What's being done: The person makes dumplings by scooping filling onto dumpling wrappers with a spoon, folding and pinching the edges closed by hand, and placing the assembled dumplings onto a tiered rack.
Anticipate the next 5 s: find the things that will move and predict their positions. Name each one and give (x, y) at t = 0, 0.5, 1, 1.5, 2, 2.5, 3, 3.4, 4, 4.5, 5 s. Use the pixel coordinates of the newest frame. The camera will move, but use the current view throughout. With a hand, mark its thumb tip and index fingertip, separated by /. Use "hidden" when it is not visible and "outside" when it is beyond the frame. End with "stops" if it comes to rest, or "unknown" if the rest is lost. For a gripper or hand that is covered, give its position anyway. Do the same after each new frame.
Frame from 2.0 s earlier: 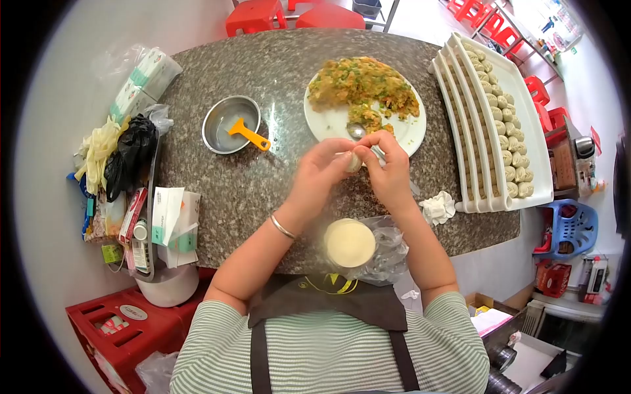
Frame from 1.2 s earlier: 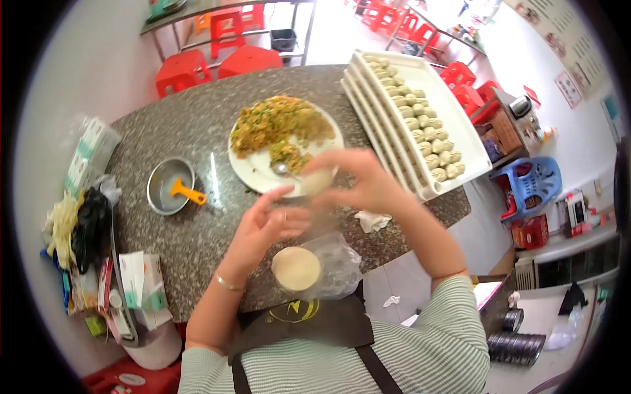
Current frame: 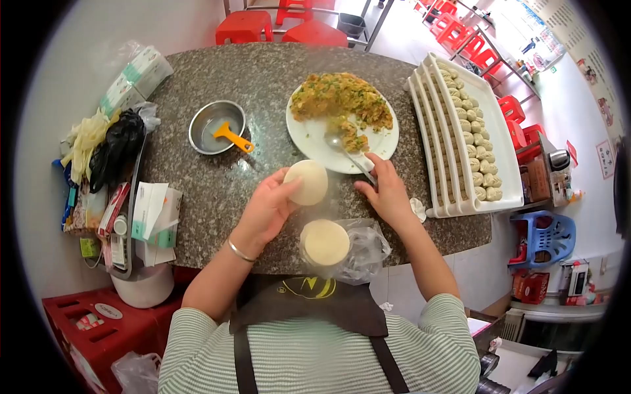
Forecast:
metal spoon: (354, 161) (371, 167) (344, 183) (338, 180) (339, 182) (356, 163) (356, 159) (357, 156) (357, 151) stops
round dumpling wrapper: (306, 182) (309, 181) (318, 170) (307, 168) (307, 173) (304, 163) (329, 141) (326, 140) (330, 149) (335, 153) (336, 152)
left hand: (298, 179)/(307, 169) (303, 181)/(313, 172) (303, 157)/(322, 151) (293, 154)/(313, 151) (290, 157)/(309, 157) (288, 154)/(301, 146) (328, 150)/(325, 126) (321, 150)/(321, 135) (327, 154)/(328, 144) stops
right hand: (358, 186)/(367, 158) (384, 191)/(379, 180) (361, 206)/(355, 192) (357, 198)/(349, 184) (361, 204)/(352, 190) (371, 187)/(368, 174) (345, 146)/(341, 139) (335, 140)/(332, 139) (338, 146)/(339, 144) stops

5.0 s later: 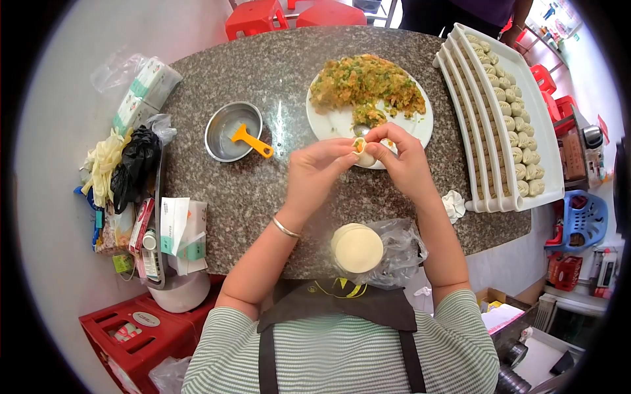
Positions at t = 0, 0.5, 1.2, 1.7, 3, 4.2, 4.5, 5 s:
round dumpling wrapper: (363, 152) (364, 155) (365, 157) (364, 157) (357, 160) (405, 153) (524, 66) hidden
left hand: (354, 157)/(355, 144) (352, 157)/(353, 147) (353, 157)/(355, 148) (350, 156)/(353, 149) (349, 150)/(354, 148) (369, 178)/(377, 157) (359, 244)/(363, 229) (358, 249)/(359, 245)
right hand: (367, 145)/(370, 144) (369, 145)/(371, 144) (365, 146)/(369, 147) (367, 144)/(370, 144) (361, 148)/(365, 145) (404, 174)/(402, 133) (517, 65)/(523, 59) (511, 63)/(509, 56)

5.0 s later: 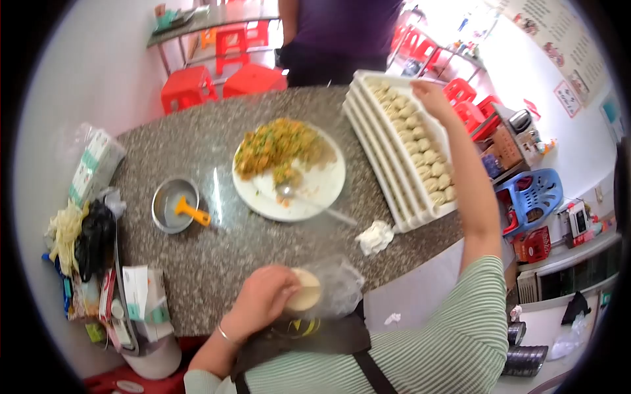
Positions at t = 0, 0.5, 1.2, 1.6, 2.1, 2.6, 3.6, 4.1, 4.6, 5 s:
metal spoon: (312, 203) (304, 205) (303, 206) (287, 227) (297, 232) (293, 229) (314, 228) (326, 227) stops
round dumpling wrapper: (303, 289) (271, 249) (268, 225) (261, 224) (272, 229) (267, 231) (267, 201) (260, 200) (266, 206) (272, 206)
left hand: (294, 286)/(294, 282) (261, 247)/(268, 236) (259, 226)/(269, 216) (244, 216)/(259, 205) (254, 226)/(268, 214) (248, 224)/(265, 216) (266, 210)/(261, 194) (255, 207)/(256, 199) (262, 210)/(260, 199) (267, 212)/(266, 202)
right hand: (411, 92)/(410, 86) (318, 221)/(317, 203) (327, 219)/(320, 209) (316, 238)/(307, 225) (327, 241)/(319, 227) (327, 245)/(317, 234) (284, 201)/(282, 195) (269, 198)/(269, 195) (275, 200)/(276, 197) (279, 201)/(277, 198)

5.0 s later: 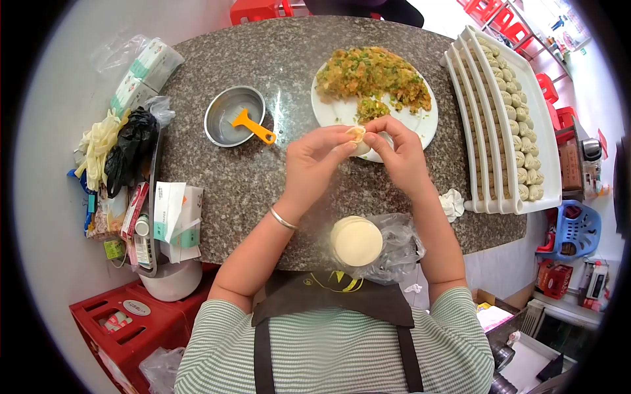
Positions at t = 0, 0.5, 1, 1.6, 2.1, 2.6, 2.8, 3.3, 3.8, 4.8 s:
round dumpling wrapper: (358, 140) (362, 142) (362, 143) (364, 147) (363, 149) (362, 155) (366, 151) (363, 154) (360, 157) (361, 146)

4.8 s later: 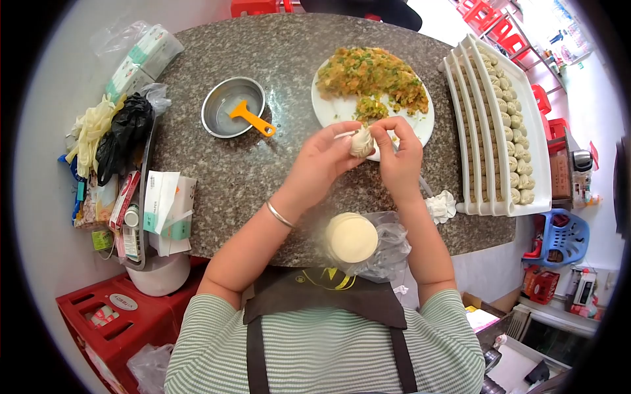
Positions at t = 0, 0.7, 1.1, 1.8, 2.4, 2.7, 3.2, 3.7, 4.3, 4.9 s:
metal spoon: (424, 185) (424, 185) (424, 185) (424, 185) (389, 144) (371, 157) (368, 170) (372, 174) (394, 145) (395, 142)
round dumpling wrapper: (362, 143) (384, 171) (517, 70) hidden hidden hidden hidden hidden hidden hidden
round dumpling wrapper: hidden hidden (361, 243) (357, 185) (332, 170) (344, 159) (341, 159) (336, 160) (357, 130) (365, 134)
left hand: (347, 136)/(360, 128) (371, 163)/(375, 143) (364, 234)/(368, 222) (343, 172)/(356, 163) (322, 167)/(334, 157) (329, 144)/(347, 141) (330, 150)/(343, 142) (320, 147)/(338, 141) (356, 134)/(359, 118) (360, 143)/(365, 130)
right hand: (373, 131)/(374, 129) (386, 191)/(385, 155) (508, 67)/(513, 64) (454, 145)/(457, 116) (400, 159)/(393, 146) (386, 179)/(379, 161) (383, 192)/(376, 174) (388, 195)/(377, 180) (404, 162)/(403, 150) (379, 134)/(375, 130)

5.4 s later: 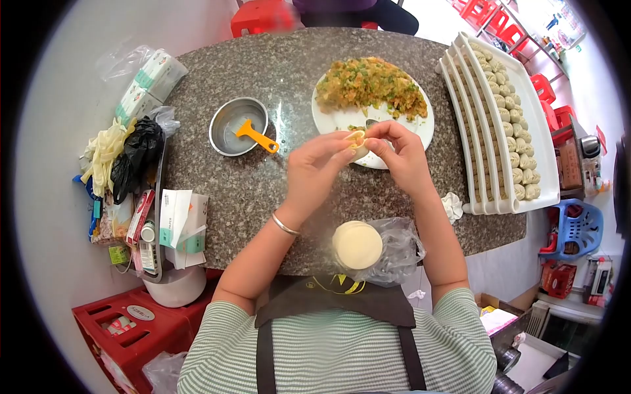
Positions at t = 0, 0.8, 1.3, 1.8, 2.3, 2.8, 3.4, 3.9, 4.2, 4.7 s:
round dumpling wrapper: (357, 145) (357, 150) (362, 152) (364, 153) (366, 154) (367, 157) (363, 162) (365, 164) (364, 161) (361, 165)

